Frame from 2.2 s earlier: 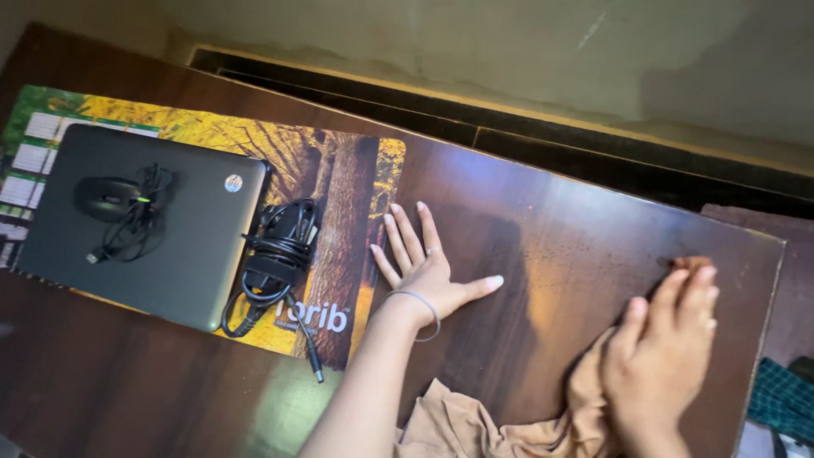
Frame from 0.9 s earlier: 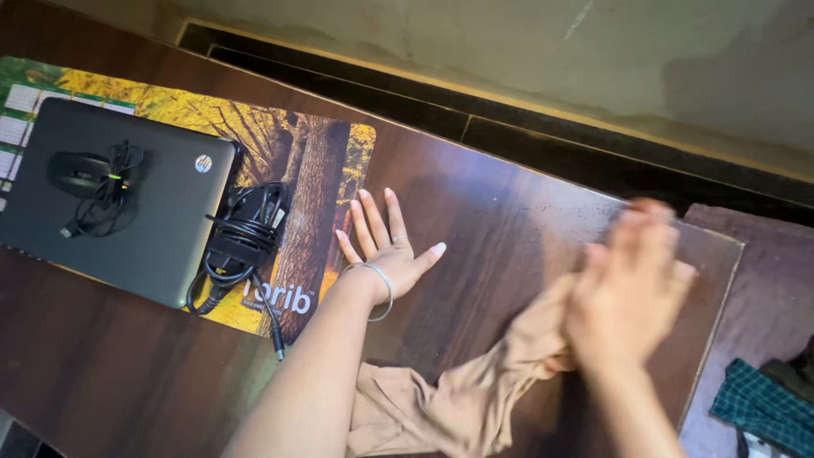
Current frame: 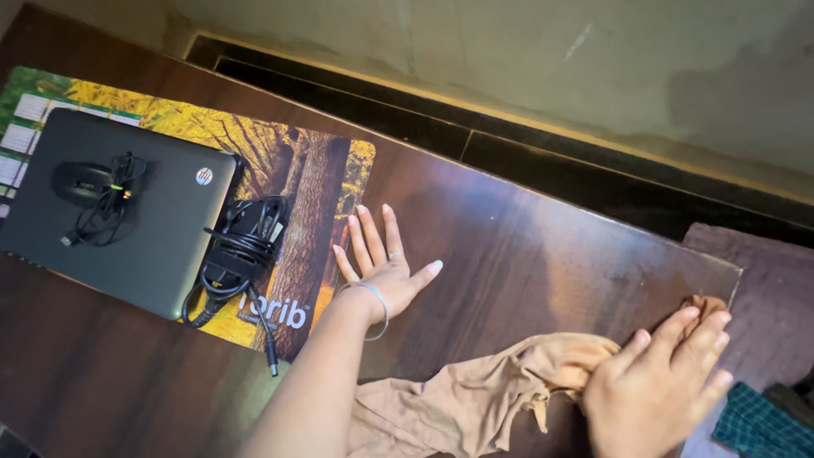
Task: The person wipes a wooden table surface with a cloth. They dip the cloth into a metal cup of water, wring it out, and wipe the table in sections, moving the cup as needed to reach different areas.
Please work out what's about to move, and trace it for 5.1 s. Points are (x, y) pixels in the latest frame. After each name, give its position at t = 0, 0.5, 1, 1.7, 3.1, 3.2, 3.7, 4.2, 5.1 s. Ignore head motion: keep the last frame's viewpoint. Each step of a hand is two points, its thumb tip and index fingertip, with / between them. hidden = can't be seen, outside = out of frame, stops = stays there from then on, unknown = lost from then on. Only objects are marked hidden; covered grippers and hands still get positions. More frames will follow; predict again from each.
tan cloth: (521, 375) (495, 389) (509, 385) (460, 412) outside outside outside outside outside
left hand: (438, 264)/(380, 205) (439, 267)/(381, 206) (441, 267)/(384, 208) (438, 259)/(379, 209) (411, 371)/(339, 275) (412, 382)/(342, 278) (405, 392)/(335, 287) (409, 387)/(338, 284) (395, 348)/(339, 282)
right hand: (640, 328)/(692, 308) (562, 325)/(608, 289) (617, 302)/(714, 312) (492, 271)/(547, 231) outside outside (553, 412)/(605, 391) (541, 420)/(605, 412) (490, 357)/(547, 328)

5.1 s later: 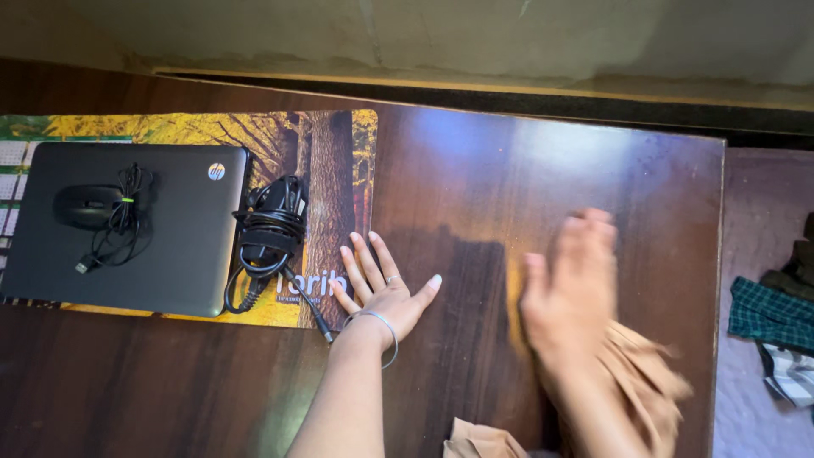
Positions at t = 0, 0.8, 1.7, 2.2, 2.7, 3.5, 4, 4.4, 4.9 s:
tan cloth: (630, 388) (621, 401) (601, 408) (599, 400) outside (527, 408) (595, 330) (544, 353) (571, 321)
right hand: (535, 256)/(582, 215) (692, 287)/(683, 266) (669, 314)/(690, 330) (695, 256)/(722, 262) (535, 353)/(561, 312) (412, 346)/(425, 302) (606, 232)/(645, 198) (426, 353)/(423, 313) (540, 211)/(561, 183)

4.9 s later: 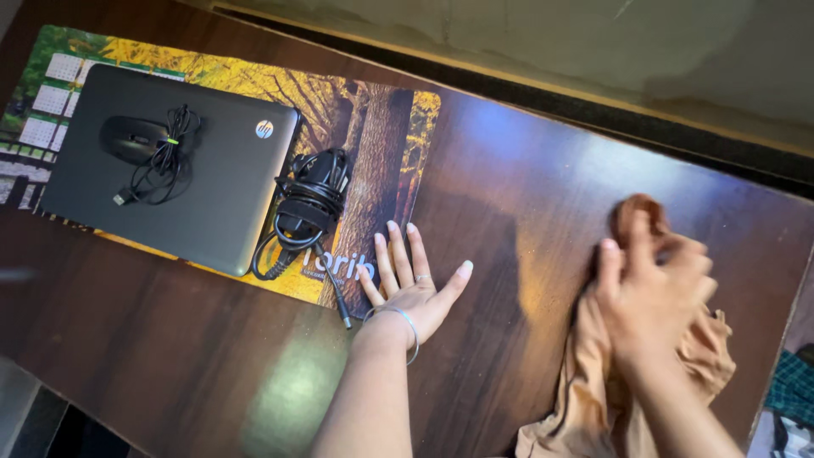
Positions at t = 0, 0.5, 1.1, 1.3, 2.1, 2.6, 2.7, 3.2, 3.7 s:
tan cloth: (610, 369) (571, 388) (553, 310) (562, 317) (560, 319) outside outside outside outside
left hand: (470, 269)/(405, 226) (465, 273)/(405, 227) (468, 270)/(404, 224) (477, 283)/(403, 225) (473, 276)/(397, 219) (366, 373)/(318, 316) (356, 381)/(282, 325) (371, 407)/(264, 333) (372, 418)/(266, 343)
right hand: (601, 246)/(630, 219) (569, 318)/(571, 293) (453, 236)/(456, 212) (471, 256)/(469, 229) (462, 237)/(465, 216) (395, 446)/(393, 413) outside/(410, 428) (489, 410)/(503, 397) (501, 391)/(511, 370)

